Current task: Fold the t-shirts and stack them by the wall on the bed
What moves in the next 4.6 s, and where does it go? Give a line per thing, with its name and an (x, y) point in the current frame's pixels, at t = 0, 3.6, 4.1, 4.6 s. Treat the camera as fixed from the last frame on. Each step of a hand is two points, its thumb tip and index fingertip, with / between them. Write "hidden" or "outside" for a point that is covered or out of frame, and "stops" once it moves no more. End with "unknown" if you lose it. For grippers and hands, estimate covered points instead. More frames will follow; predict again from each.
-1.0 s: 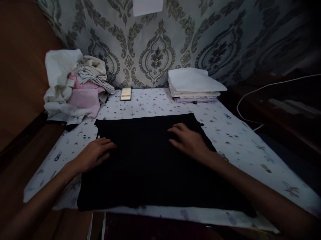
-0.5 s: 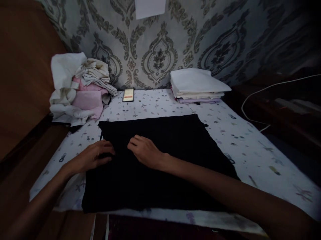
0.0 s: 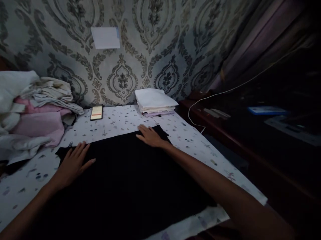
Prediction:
black t-shirt: (120, 177) (115, 163) (121, 160) (120, 159)
right hand: (136, 136)/(137, 128) (173, 142)/(176, 144) (177, 144)/(181, 150) (175, 146)/(178, 151)

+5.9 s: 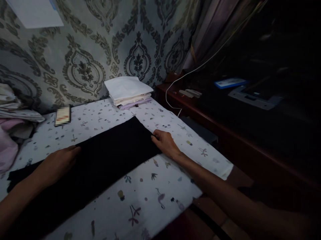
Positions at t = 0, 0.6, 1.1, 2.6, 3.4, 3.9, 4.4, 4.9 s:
left hand: (76, 158)/(80, 157) (94, 146)/(95, 143) (135, 130)/(137, 130) (37, 161)/(37, 163) (40, 174)/(38, 174) outside (24, 196)/(20, 200) (25, 197)/(20, 195)
right hand: (152, 136)/(155, 140) (148, 133)/(146, 130) (145, 140)/(143, 133) (122, 135)/(122, 126) (116, 139)/(116, 131) (59, 239)/(37, 231) (70, 180)/(60, 184) (74, 174)/(62, 183)

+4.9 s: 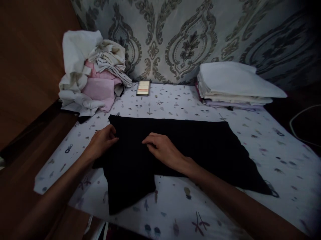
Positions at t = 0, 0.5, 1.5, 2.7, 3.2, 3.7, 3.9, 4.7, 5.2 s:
left hand: (118, 138)/(115, 135) (110, 135)/(109, 137) (114, 143)/(112, 141) (113, 176)/(116, 170) (108, 185)/(121, 187) (119, 174)/(130, 167) (111, 153)/(117, 151) (115, 130)/(115, 127) (124, 141)/(128, 140)
right hand: (150, 144)/(140, 145) (151, 145)/(141, 146) (147, 151)/(146, 153) (154, 169)/(148, 164) (152, 173)/(146, 176) (147, 151)/(145, 154) (147, 149)/(151, 153) (149, 135)/(151, 139) (154, 144)/(153, 141)

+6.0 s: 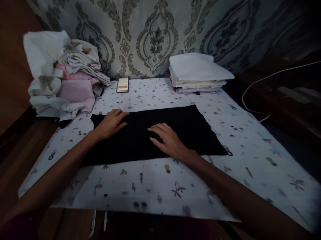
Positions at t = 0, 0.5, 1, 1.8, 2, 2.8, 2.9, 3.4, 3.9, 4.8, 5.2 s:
black t-shirt: (148, 135) (148, 135) (148, 135) (154, 131) (152, 135) (150, 134) (150, 134) (150, 130) stops
left hand: (126, 122)/(128, 116) (122, 118)/(121, 118) (117, 121)/(114, 117) (104, 118)/(108, 113) (106, 116)/(107, 114) (101, 124)/(98, 114) (98, 124)/(96, 116) (116, 138)/(114, 124) (148, 158)/(154, 143) (161, 151)/(167, 137) (97, 110)/(98, 110)
right hand: (151, 138)/(147, 131) (152, 139)/(144, 131) (152, 142)/(145, 137) (130, 134)/(127, 131) (124, 122)/(124, 118) (128, 119)/(124, 113) (128, 119)/(125, 114) (138, 136)/(131, 128) (208, 135)/(200, 127) (201, 139)/(197, 127) (131, 143)/(125, 136)

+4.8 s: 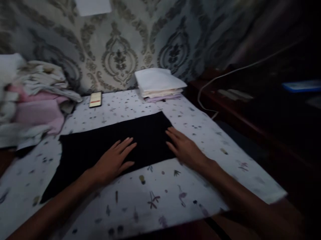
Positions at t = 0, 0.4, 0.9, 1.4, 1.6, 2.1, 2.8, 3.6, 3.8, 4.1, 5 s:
black t-shirt: (118, 141) (118, 141) (118, 141) (118, 146) (111, 148) (114, 145) (141, 141) stops
left hand: (132, 163)/(137, 147) (64, 131)/(66, 131) (75, 145)/(81, 138) (63, 132)/(60, 139) (67, 136)/(62, 139) (65, 130)/(66, 126) (126, 115)/(122, 117) (118, 126)/(120, 126) (125, 119)/(126, 120) (127, 119)/(126, 121) (122, 129)/(124, 119)
right hand: (167, 142)/(163, 132) (100, 161)/(94, 155) (90, 155)/(86, 148) (46, 187)/(54, 175) (39, 208)/(46, 189) (57, 180)/(47, 173) (137, 161)/(130, 153) (132, 150)/(129, 142) (131, 150)/(130, 141) (133, 152)/(129, 141) (132, 143)/(126, 140)

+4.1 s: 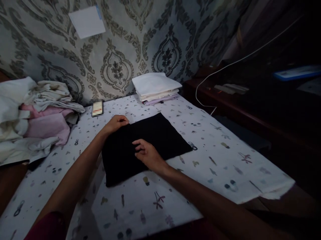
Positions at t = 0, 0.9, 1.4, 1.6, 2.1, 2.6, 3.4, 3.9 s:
left hand: (128, 123)/(128, 125) (124, 133)/(125, 123) (103, 132)/(106, 129) (102, 133)/(103, 135) (103, 133)/(100, 133) (99, 135)/(100, 133) (107, 186)/(108, 182) (102, 179)/(104, 177)
right hand: (136, 154)/(131, 144) (134, 145)/(128, 144) (119, 140)/(120, 131) (114, 140)/(115, 130) (112, 142)/(115, 131) (112, 142)/(115, 131) (98, 160)/(98, 150) (103, 151)/(99, 144)

